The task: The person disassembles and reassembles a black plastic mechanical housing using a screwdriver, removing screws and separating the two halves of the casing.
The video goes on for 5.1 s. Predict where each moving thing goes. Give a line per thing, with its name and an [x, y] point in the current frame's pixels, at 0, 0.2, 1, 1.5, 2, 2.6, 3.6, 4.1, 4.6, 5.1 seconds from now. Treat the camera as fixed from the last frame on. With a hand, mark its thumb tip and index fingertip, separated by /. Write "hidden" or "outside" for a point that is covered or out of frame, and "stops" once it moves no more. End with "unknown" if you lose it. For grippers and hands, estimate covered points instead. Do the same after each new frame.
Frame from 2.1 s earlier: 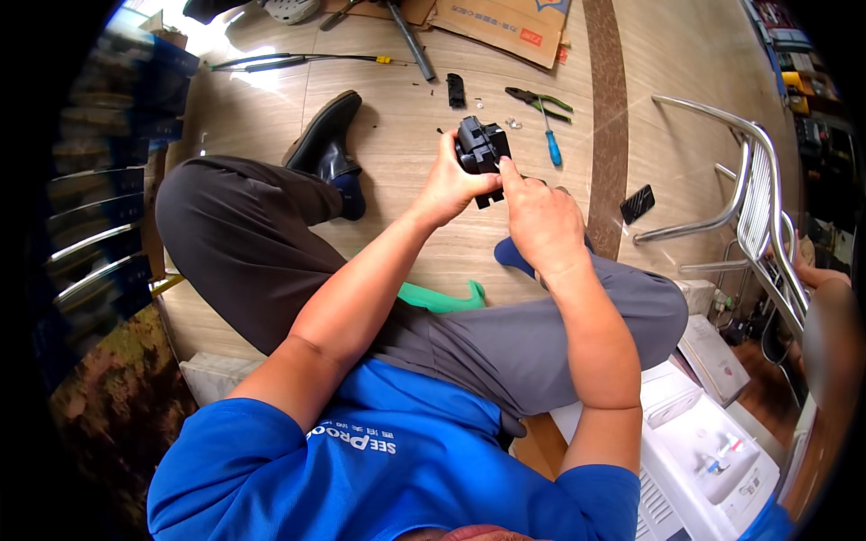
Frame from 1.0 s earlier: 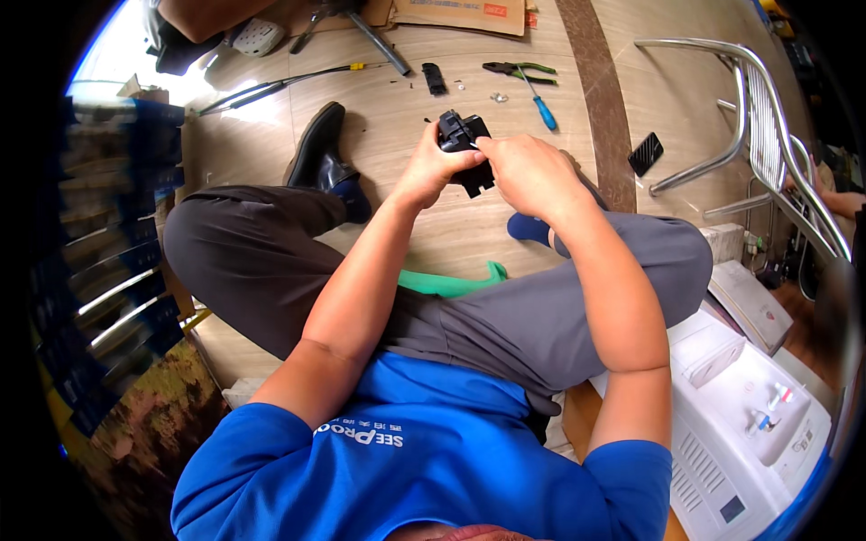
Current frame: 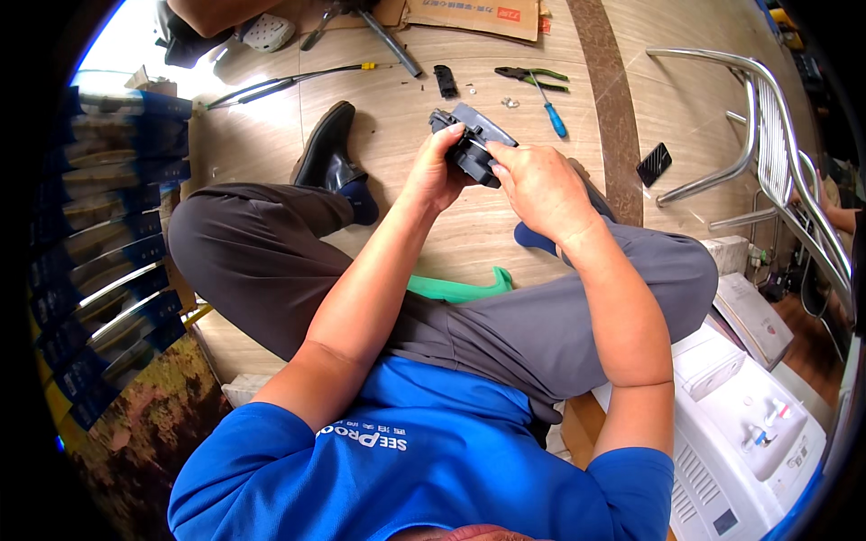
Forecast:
black plastic mechanical housing: [474, 143] [470, 137] [465, 142] [461, 142] [461, 146] [442, 128] [443, 128] [444, 126] [444, 119] [451, 123]
small green-handled screwdriver: [483, 147] [478, 144] [476, 141] [471, 141] [472, 144] [482, 143] [475, 139] [474, 134] stops
left hand: [453, 124]/[473, 126] [457, 124]/[467, 122] [463, 123]/[462, 123] [454, 121]/[458, 124] [454, 121]/[461, 124] [411, 104]/[437, 101] [413, 104]/[436, 103] [411, 101]/[439, 101] [412, 93]/[435, 97] [406, 96]/[454, 99]
right hand: [499, 167]/[500, 161] [492, 171]/[489, 152] [505, 156]/[482, 141] [493, 168]/[477, 145] [505, 156]/[480, 143] [502, 162]/[490, 141] [496, 171]/[483, 139] [496, 161]/[487, 135] [492, 152]/[485, 122] [495, 147]/[480, 128]

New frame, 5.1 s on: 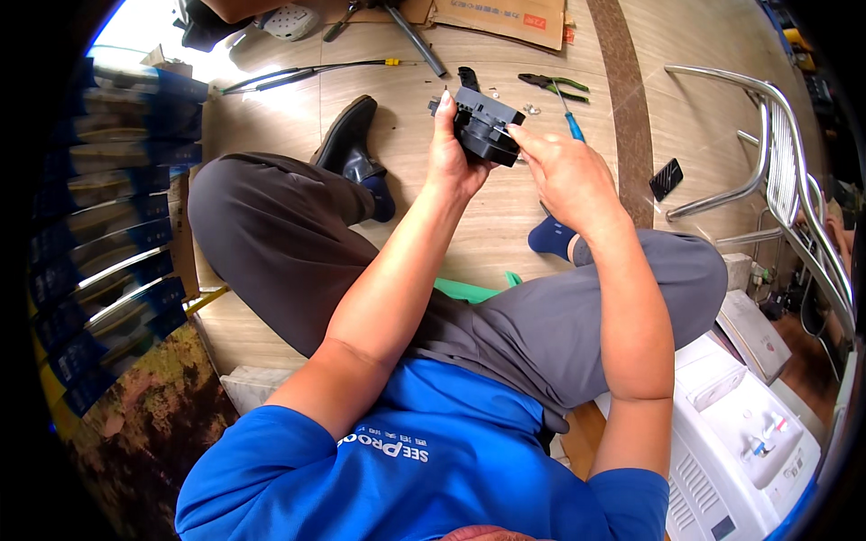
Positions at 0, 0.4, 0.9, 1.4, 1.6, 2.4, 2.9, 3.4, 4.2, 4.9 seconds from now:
black plastic mechanical housing: [482, 126] [483, 127] [479, 122] [479, 122] [479, 122] [482, 123] [483, 125] [482, 124] [479, 108] [495, 103]
small green-handled screwdriver: [507, 133] [513, 136] [516, 137] [515, 138] [515, 139] [514, 139] [509, 141] [510, 141] [515, 125] [525, 115]
left hand: [439, 94]/[486, 102] [441, 95]/[487, 101] [421, 91]/[479, 91] [424, 90]/[482, 91] [427, 89]/[483, 92] [433, 89]/[488, 95] [438, 88]/[487, 94] [449, 94]/[482, 94] [462, 85]/[469, 88] [457, 80]/[483, 78]
right hand: [527, 154]/[513, 134] [540, 158]/[521, 137] [540, 161]/[524, 138] [541, 163]/[522, 137] [550, 167]/[525, 139] [539, 166]/[518, 135] [535, 164]/[514, 136] [537, 171]/[521, 141] [536, 158]/[525, 123] [537, 142]/[536, 114]

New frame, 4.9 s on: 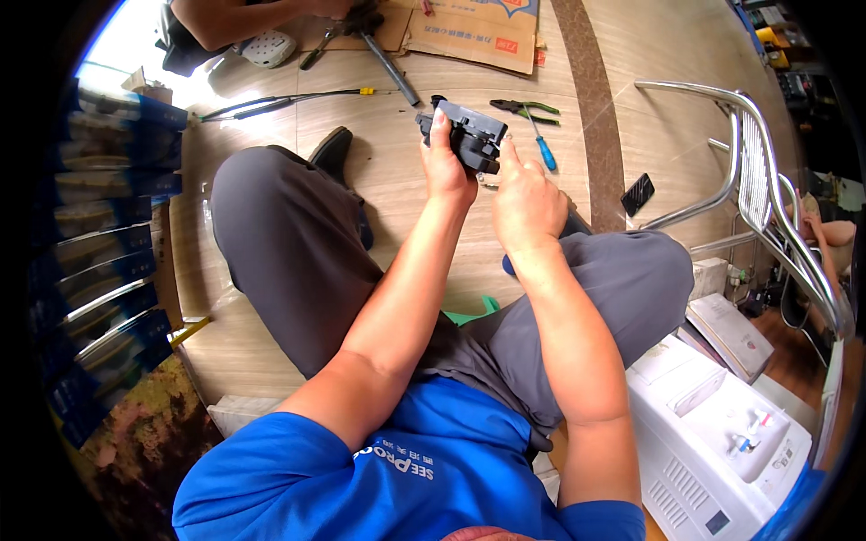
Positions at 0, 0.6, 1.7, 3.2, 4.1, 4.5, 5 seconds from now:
small green-handled screwdriver: [497, 149] [507, 155] [514, 158] [515, 164] [513, 156] stops
left hand: [431, 115]/[456, 111] [441, 120]/[468, 118] [447, 114]/[469, 115] [458, 111]/[468, 114] [429, 102]/[475, 102] [446, 101]/[481, 107] [486, 114]/[454, 95]
right hand: [508, 175]/[508, 147] [520, 183]/[515, 151] [520, 173]/[522, 168] [536, 188]/[525, 174] [529, 184]/[520, 159] [532, 188]/[520, 163] [537, 192]/[523, 167]

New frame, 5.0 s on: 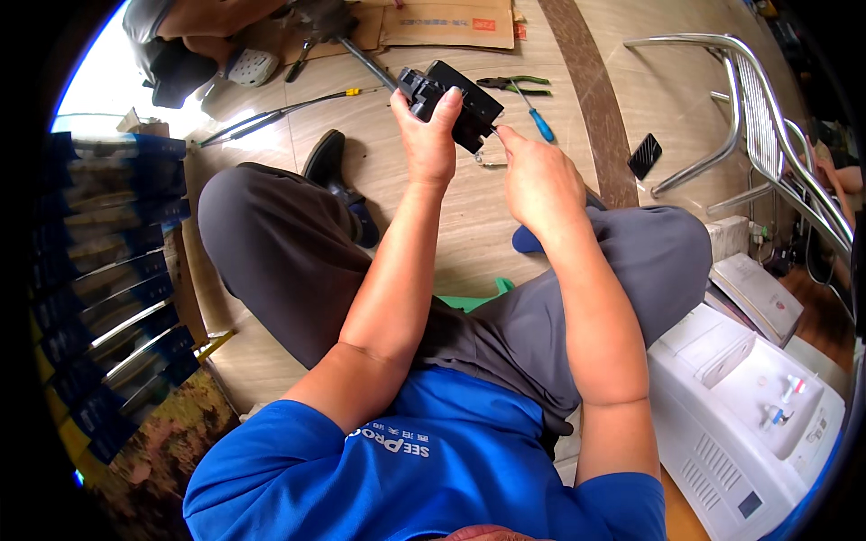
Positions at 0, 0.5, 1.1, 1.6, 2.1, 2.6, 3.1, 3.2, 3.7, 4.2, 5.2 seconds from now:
black plastic mechanical housing: [453, 105] [459, 105] [463, 119] [478, 255] [474, 266] [479, 277] [489, 274] [487, 272] [489, 291] [476, 272] [477, 269]
small green-handled screwdriver: [494, 128] [498, 128] [536, 133] [530, 224] [516, 249] [518, 264] [516, 240] [516, 243] [516, 251] [516, 260] [506, 260]
left hand: [452, 90]/[422, 79] [479, 103]/[422, 78] [377, 95]/[448, 61] [455, 210]/[502, 222] [459, 239]/[503, 224] [452, 233]/[502, 247] [453, 216]/[509, 239] [452, 214]/[508, 238] [468, 234]/[509, 256] [467, 227]/[506, 238] [443, 218]/[499, 230]
right hand: [520, 160]/[504, 137] [506, 149]/[502, 150] [534, 138]/[534, 119] [539, 226]/[533, 219] [522, 273]/[524, 244] [516, 272]/[529, 261] [520, 241]/[533, 247] [521, 245]/[532, 252] [513, 263]/[523, 268] [522, 265]/[523, 256] [513, 265]/[513, 253]

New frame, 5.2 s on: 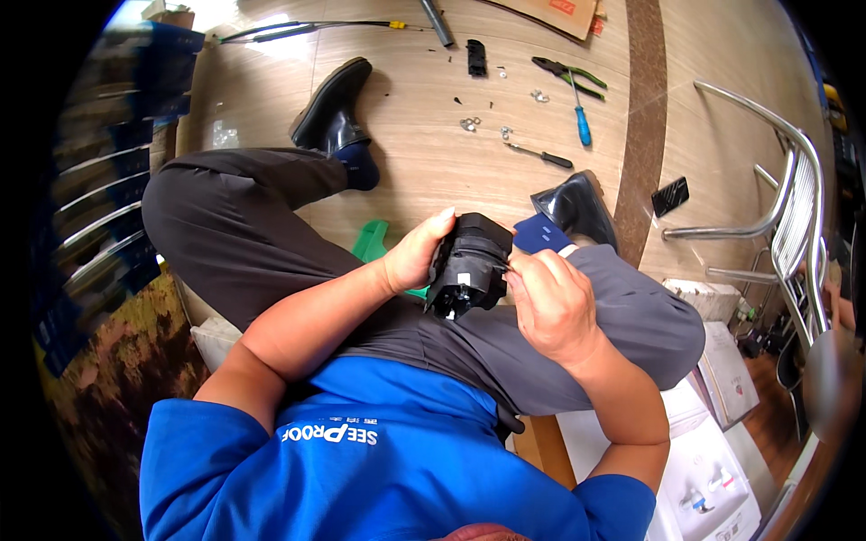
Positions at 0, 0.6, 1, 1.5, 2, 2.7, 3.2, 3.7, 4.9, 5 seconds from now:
black plastic mechanical housing: [470, 265] [460, 271] [459, 282] [461, 289] [462, 283] [423, 333] [415, 340] [413, 343] [411, 355] [409, 355]
small green-handled screwdriver: [505, 269] [506, 282] [505, 300] [512, 282] [510, 294] [472, 336] [463, 343] [461, 347] [478, 363] [473, 365]
left hand: [451, 202]/[506, 228] [448, 239]/[510, 237] [448, 281]/[508, 245] [444, 276]/[509, 251] [447, 249]/[510, 246] [404, 314]/[461, 293] [392, 326]/[454, 300] [391, 330]/[453, 306] [392, 356]/[454, 321] [389, 354]/[452, 322]
right hand: [510, 276]/[515, 266] [512, 287]/[512, 273] [515, 299]/[513, 283] [509, 299]/[509, 285] [516, 295]/[512, 278] [481, 344]/[474, 331] [470, 351]/[463, 336] [465, 353]/[460, 341] [463, 371]/[464, 358] [461, 370]/[463, 363]

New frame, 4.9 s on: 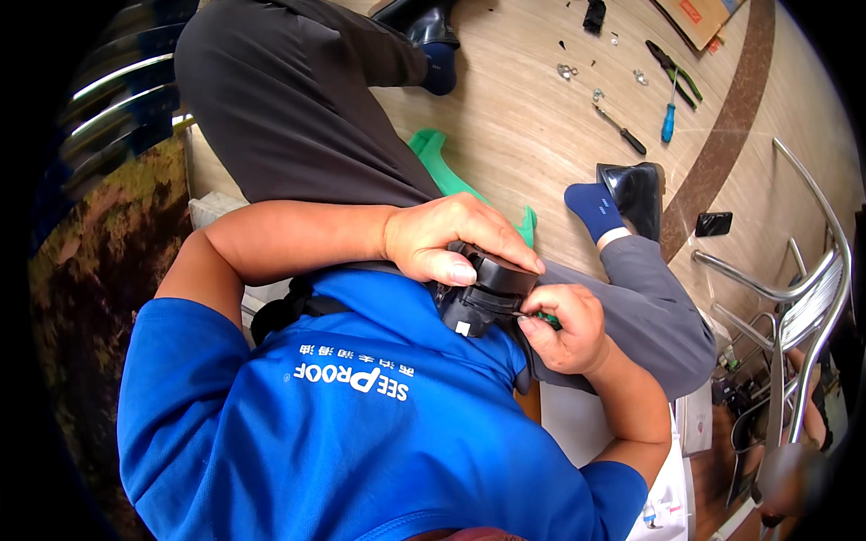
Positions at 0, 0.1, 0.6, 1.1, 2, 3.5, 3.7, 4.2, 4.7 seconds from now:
black plastic mechanical housing: [482, 289] [480, 289] [478, 292] [485, 285] [493, 282] [494, 266] stops
small green-handled screwdriver: [539, 318] [534, 318] [509, 312] [515, 304] [529, 301] [527, 289] [522, 292] [521, 294] [532, 293]
left hand: [467, 286]/[534, 265] [465, 282]/[532, 266] [463, 271]/[528, 267] [476, 256]/[532, 260] [492, 258]/[535, 254] [492, 235]/[538, 241] [496, 244]/[538, 244] [491, 245]/[528, 247] [490, 238]/[531, 240]
right hand: [519, 321]/[527, 308] [516, 320]/[525, 313] [515, 318]/[513, 311] [520, 305]/[526, 298] [558, 325]/[538, 296] [540, 303]/[542, 289] [522, 305]/[539, 297] [533, 307]/[537, 289] [546, 308]/[543, 287]

